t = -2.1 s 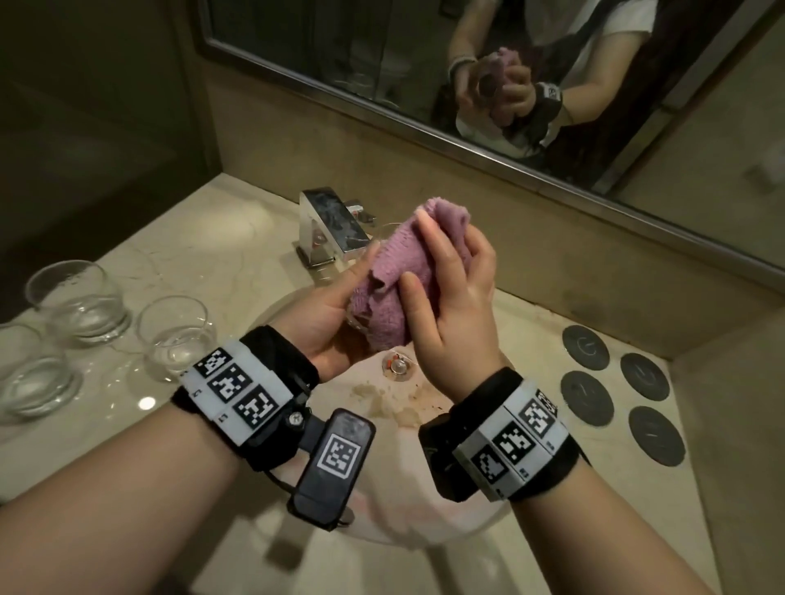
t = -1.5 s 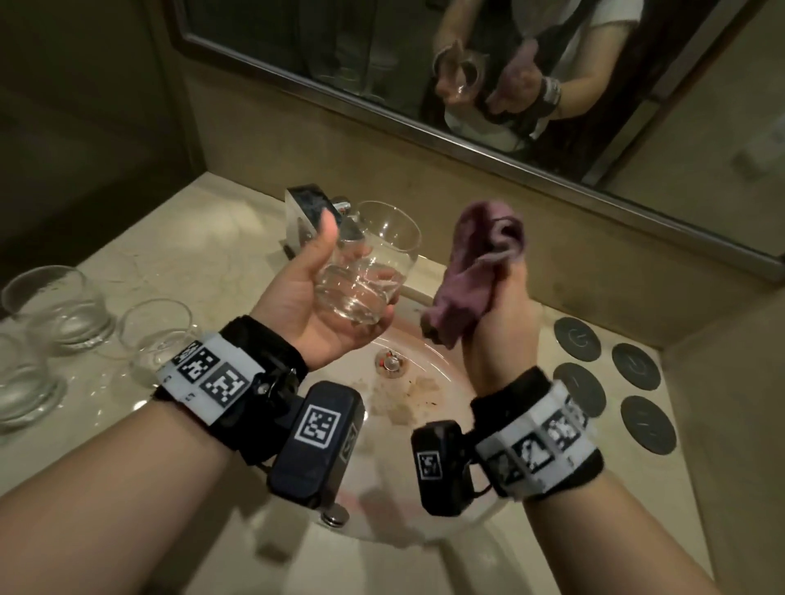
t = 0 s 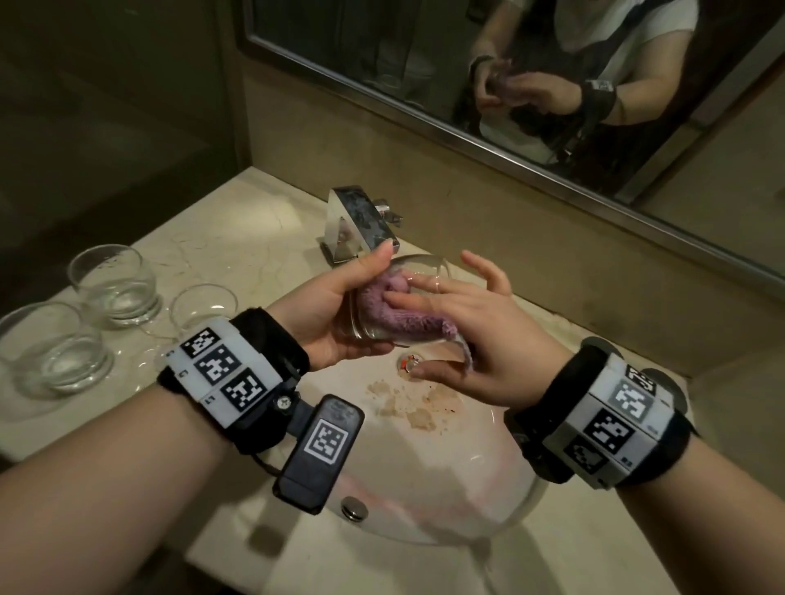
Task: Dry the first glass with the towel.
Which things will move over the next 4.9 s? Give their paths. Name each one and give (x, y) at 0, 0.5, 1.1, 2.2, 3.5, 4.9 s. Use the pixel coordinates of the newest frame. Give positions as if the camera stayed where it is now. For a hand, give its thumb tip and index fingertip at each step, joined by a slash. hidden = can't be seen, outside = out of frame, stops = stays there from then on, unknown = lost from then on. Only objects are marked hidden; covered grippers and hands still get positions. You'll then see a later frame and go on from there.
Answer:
purple and gray towel: (402, 313) (400, 320) (418, 295) (413, 292) (418, 346) (447, 356)
clear drinking glass: (401, 299) (391, 299) (409, 285) (406, 281) (406, 328) (430, 342)
left hand: (395, 244)/(425, 282) (397, 248)/(407, 290) (404, 217)/(415, 265) (394, 207)/(414, 255) (383, 304)/(377, 290) (403, 303)/(405, 297)
right hand: (405, 366)/(386, 293) (387, 350)/(368, 294) (392, 327)/(387, 279) (384, 319)/(376, 277) (392, 362)/(400, 339) (412, 381)/(422, 344)

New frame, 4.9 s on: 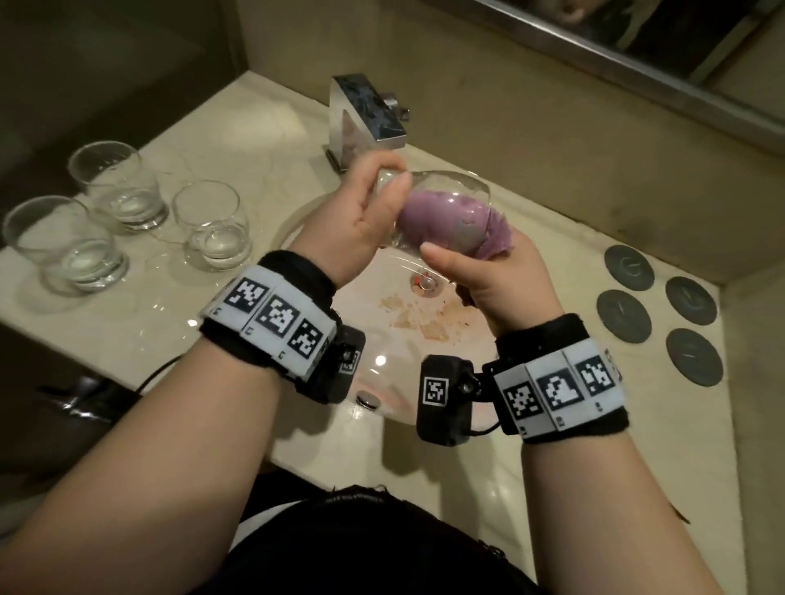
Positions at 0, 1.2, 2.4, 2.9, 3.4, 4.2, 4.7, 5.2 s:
purple and gray towel: (453, 224) (534, 231) (568, 214) (542, 220) (586, 220) (553, 169) (574, 162) (520, 231)
clear drinking glass: (435, 213) (510, 219) (542, 195) (515, 201) (490, 204) (475, 179) (453, 194) (476, 211)
left hand: (404, 164)/(408, 167) (500, 184)/(482, 167) (535, 155)/(515, 140) (502, 129)/(487, 176) (459, 136)/(468, 175) (433, 114)/(448, 167) (416, 149)/(455, 205) (447, 148)/(467, 217)
right hand: (416, 251)/(426, 214) (495, 254)/(503, 222) (520, 237)/(535, 201) (506, 253)/(526, 208) (593, 212)/(583, 208) (559, 171)/(557, 141) (628, 137)/(597, 127) (528, 257)/(479, 218)

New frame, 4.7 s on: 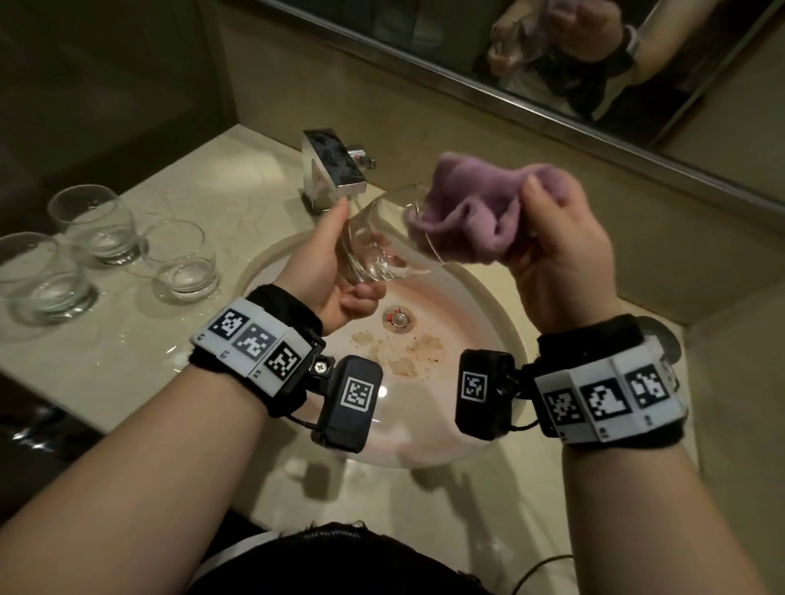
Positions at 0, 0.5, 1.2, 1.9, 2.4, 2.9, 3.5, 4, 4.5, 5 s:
purple and gray towel: (481, 209) (436, 270) (433, 284) (437, 242) (429, 249) (421, 260) (390, 254) (392, 271) (409, 246) (438, 233)
clear drinking glass: (389, 236) (405, 251) (425, 255) (424, 223) (423, 234) (414, 247) (381, 243) (384, 262) (393, 236) (424, 227)
left hand: (351, 196)/(392, 246) (376, 194)/(397, 257) (398, 208)/(404, 267) (400, 190)/(410, 242) (406, 170)/(417, 232) (391, 196)/(400, 247) (350, 188)/(353, 216) (348, 197)/(377, 259) (341, 174)/(374, 215) (388, 188)/(394, 188)
right hand: (520, 188)/(500, 179) (447, 294)/(396, 257) (442, 318)/(405, 279) (431, 274)/(399, 235) (401, 275)/(393, 224) (392, 283)/(396, 255) (352, 269)/(360, 250) (364, 299)/(374, 276) (367, 267)/(381, 233) (409, 260)/(427, 225)

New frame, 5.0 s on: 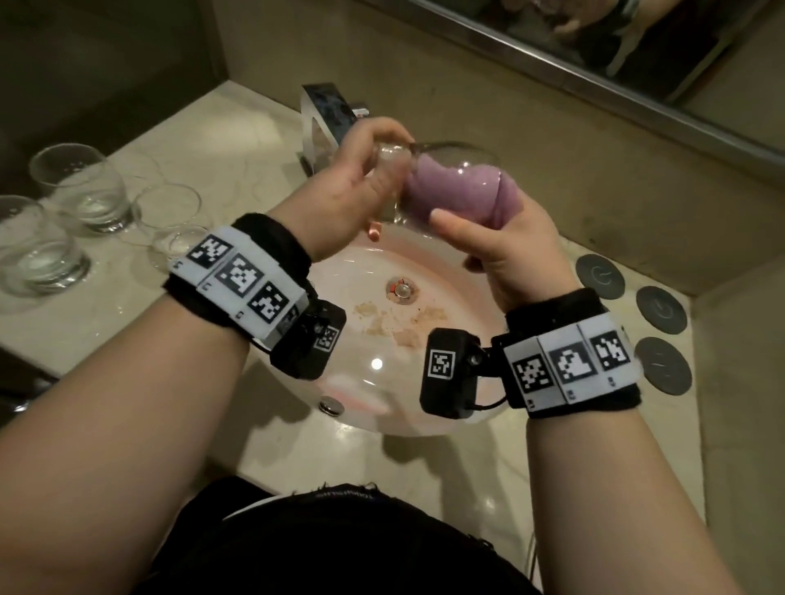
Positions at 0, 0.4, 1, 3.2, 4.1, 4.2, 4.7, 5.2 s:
purple and gray towel: (460, 193) (460, 200) (470, 190) (420, 164) (416, 170) (436, 159) (459, 160) (437, 173)
clear drinking glass: (442, 188) (442, 189) (445, 176) (403, 214) (407, 212) (413, 204) (428, 200) (416, 202)
left hand: (405, 143)/(409, 144) (429, 145)/(414, 137) (440, 128)/(419, 119) (390, 131)/(395, 136) (413, 136)/(452, 165) (422, 137)/(455, 154) (421, 141)/(450, 173) (399, 99)/(474, 158)
right hand: (428, 223)/(448, 183) (436, 222)/(448, 186) (432, 214)/(452, 174) (421, 134)/(392, 157) (445, 142)/(437, 104) (454, 135)/(443, 118) (483, 130)/(489, 98) (476, 153)/(496, 104)

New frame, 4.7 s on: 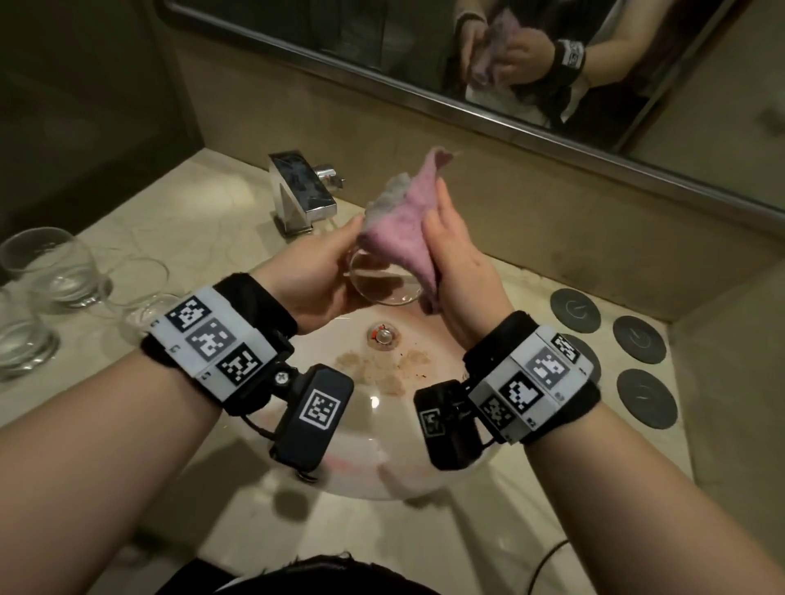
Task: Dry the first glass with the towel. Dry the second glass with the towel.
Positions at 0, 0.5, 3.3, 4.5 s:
purple and gray towel: (408, 227) (387, 242) outside (350, 467)
clear drinking glass: (385, 264) (371, 269) (570, 464) (578, 466)
left hand: (372, 211)/(406, 235) (344, 179)/(424, 223) (593, 506)/(602, 450) (245, 396)/(257, 338)
right hand: (425, 202)/(433, 168) (419, 224)/(439, 174) outside (361, 408)/(359, 394)

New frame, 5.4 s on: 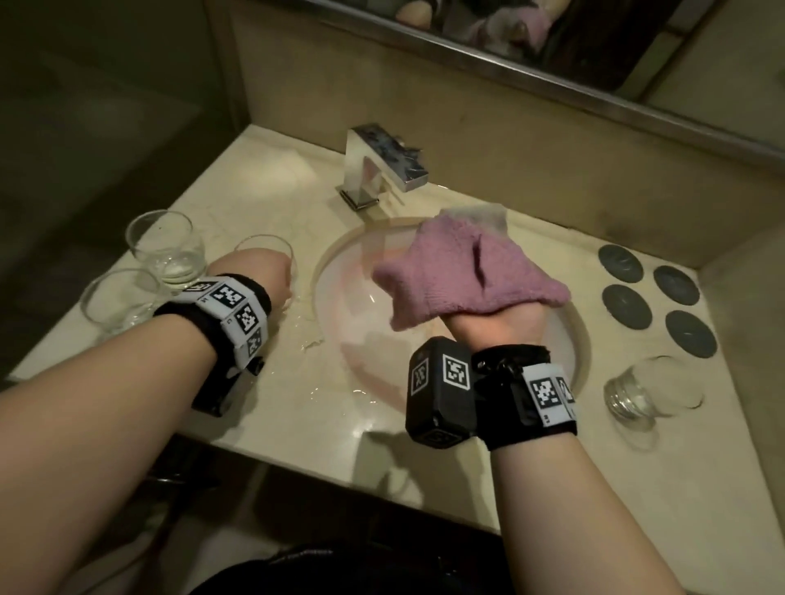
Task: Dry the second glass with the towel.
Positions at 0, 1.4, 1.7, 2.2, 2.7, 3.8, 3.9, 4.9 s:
purple and gray towel: (466, 267) (465, 256) (519, 256) (485, 257) (500, 234) (520, 244) (518, 251) (565, 254)
clear drinking glass: (264, 267) (422, 286) (432, 277) (448, 269) (460, 261) (509, 240) (520, 240) (545, 262)
left hand: (287, 283)/(279, 284) (408, 265)/(410, 265) (413, 259)/(418, 260) (434, 251)/(438, 252) (457, 237)/(462, 241) (499, 213)/(504, 239) (516, 228)/(510, 249) (533, 239)/(534, 252)
right hand: (513, 260)/(490, 239) (489, 228)/(457, 244) (553, 217)/(521, 210) (511, 225)/(470, 222) (491, 224)/(491, 192) (528, 201)/(506, 205) (523, 206)/(494, 218) (571, 227)/(568, 220)

